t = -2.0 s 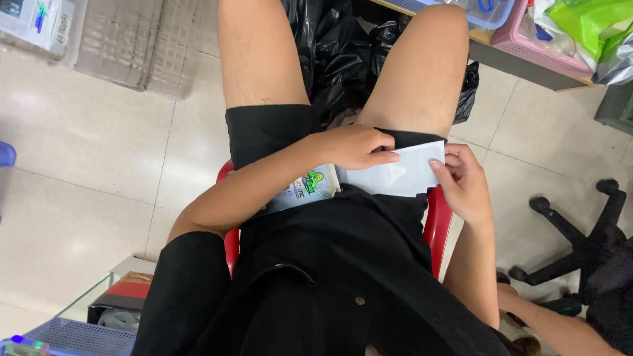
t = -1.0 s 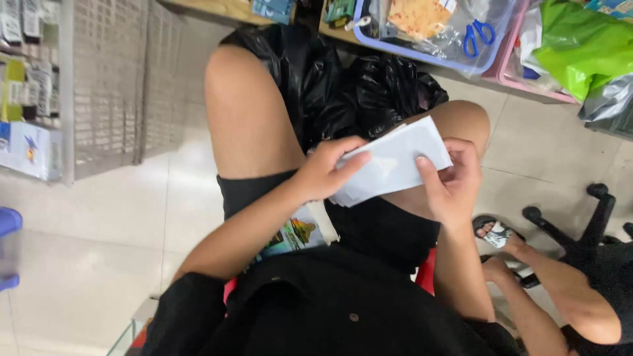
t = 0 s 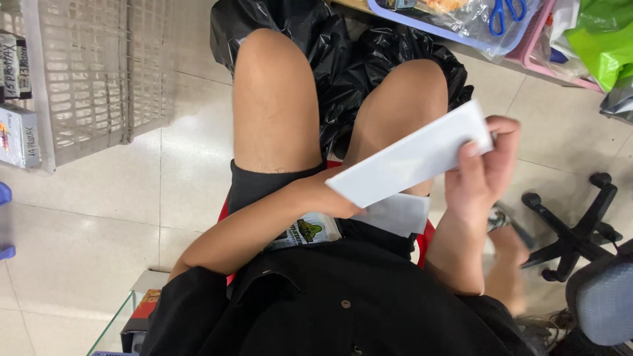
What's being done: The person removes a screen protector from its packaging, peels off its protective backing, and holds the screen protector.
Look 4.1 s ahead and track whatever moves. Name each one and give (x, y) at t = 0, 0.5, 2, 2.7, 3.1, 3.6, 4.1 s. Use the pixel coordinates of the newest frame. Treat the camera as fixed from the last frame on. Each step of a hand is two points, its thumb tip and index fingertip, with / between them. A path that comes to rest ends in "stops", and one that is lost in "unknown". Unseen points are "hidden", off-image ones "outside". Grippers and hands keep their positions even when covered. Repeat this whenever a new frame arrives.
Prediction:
white translucent sleeve: (410, 158) (391, 180) (414, 166) (482, 235) outside (348, 348) (341, 323)
black Super Glass screen protector: hidden hidden (576, 212) (463, 308) outside outside (375, 341)
white translucent sleeve: (394, 214) (421, 228) stops
left hand: (360, 207)/(375, 195) (366, 159)/(402, 165) (403, 202)/(420, 178) (474, 260)/(485, 240) outside outside/(406, 339) (340, 334)/(397, 324)
right hand: (481, 144)/(489, 132) (431, 161)/(450, 149) outside (526, 290)/(509, 278) outside outside outside

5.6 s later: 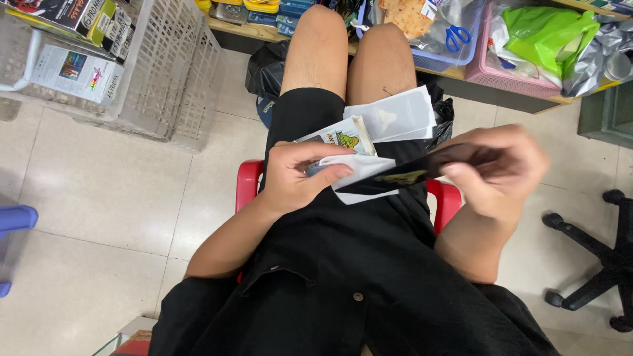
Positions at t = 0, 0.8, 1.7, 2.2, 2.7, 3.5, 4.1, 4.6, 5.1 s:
white translucent sleeve: (358, 174) (355, 170) (351, 163) (352, 165) (349, 162) (372, 149) (436, 110) (428, 148) hidden
black Super Glass screen protector: (415, 172) (463, 153) (447, 138) (440, 140) (407, 139) hidden hidden hidden hidden
printed screen protector box: (336, 140) (336, 140) (336, 140) (336, 140) (336, 140) (336, 140) (347, 152) (341, 140) (355, 152)
left hand: (348, 170)/(350, 153) (353, 169)/(349, 138) (345, 156)/(347, 135) (349, 158)/(350, 138) (351, 159)/(347, 135) (359, 160)/(353, 141) (351, 179)/(363, 117) (350, 157)/(334, 104) (355, 170)/(356, 116)
right hand: (451, 166)/(471, 147) (507, 152)/(544, 141) (489, 133)/(520, 120) (475, 136)/(499, 129) (420, 146)/(476, 115) (396, 156)/(406, 113) (471, 121)/(492, 108) (477, 167)/(513, 156) (418, 189)/(424, 140)

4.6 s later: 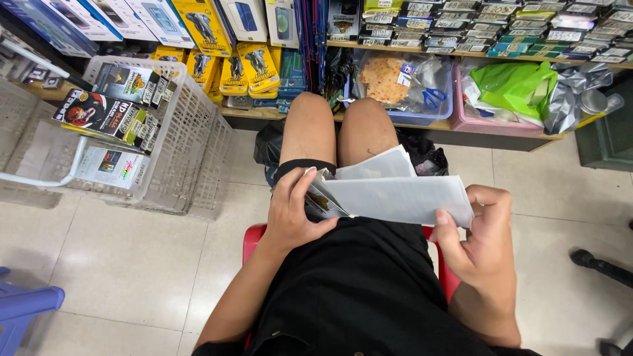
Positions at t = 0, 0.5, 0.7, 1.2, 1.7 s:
printed screen protector box: (321, 200) (332, 208) (328, 205) (311, 214) (302, 226)
left hand: (335, 213)/(311, 171) (339, 224)/(328, 179) (335, 228)/(329, 171) (337, 235)/(326, 179) (329, 202)/(322, 168)
right hand: (440, 212)/(465, 200) (388, 236)/(385, 194) (394, 166)/(401, 141) (392, 163)/(400, 152) (412, 155)/(423, 139)

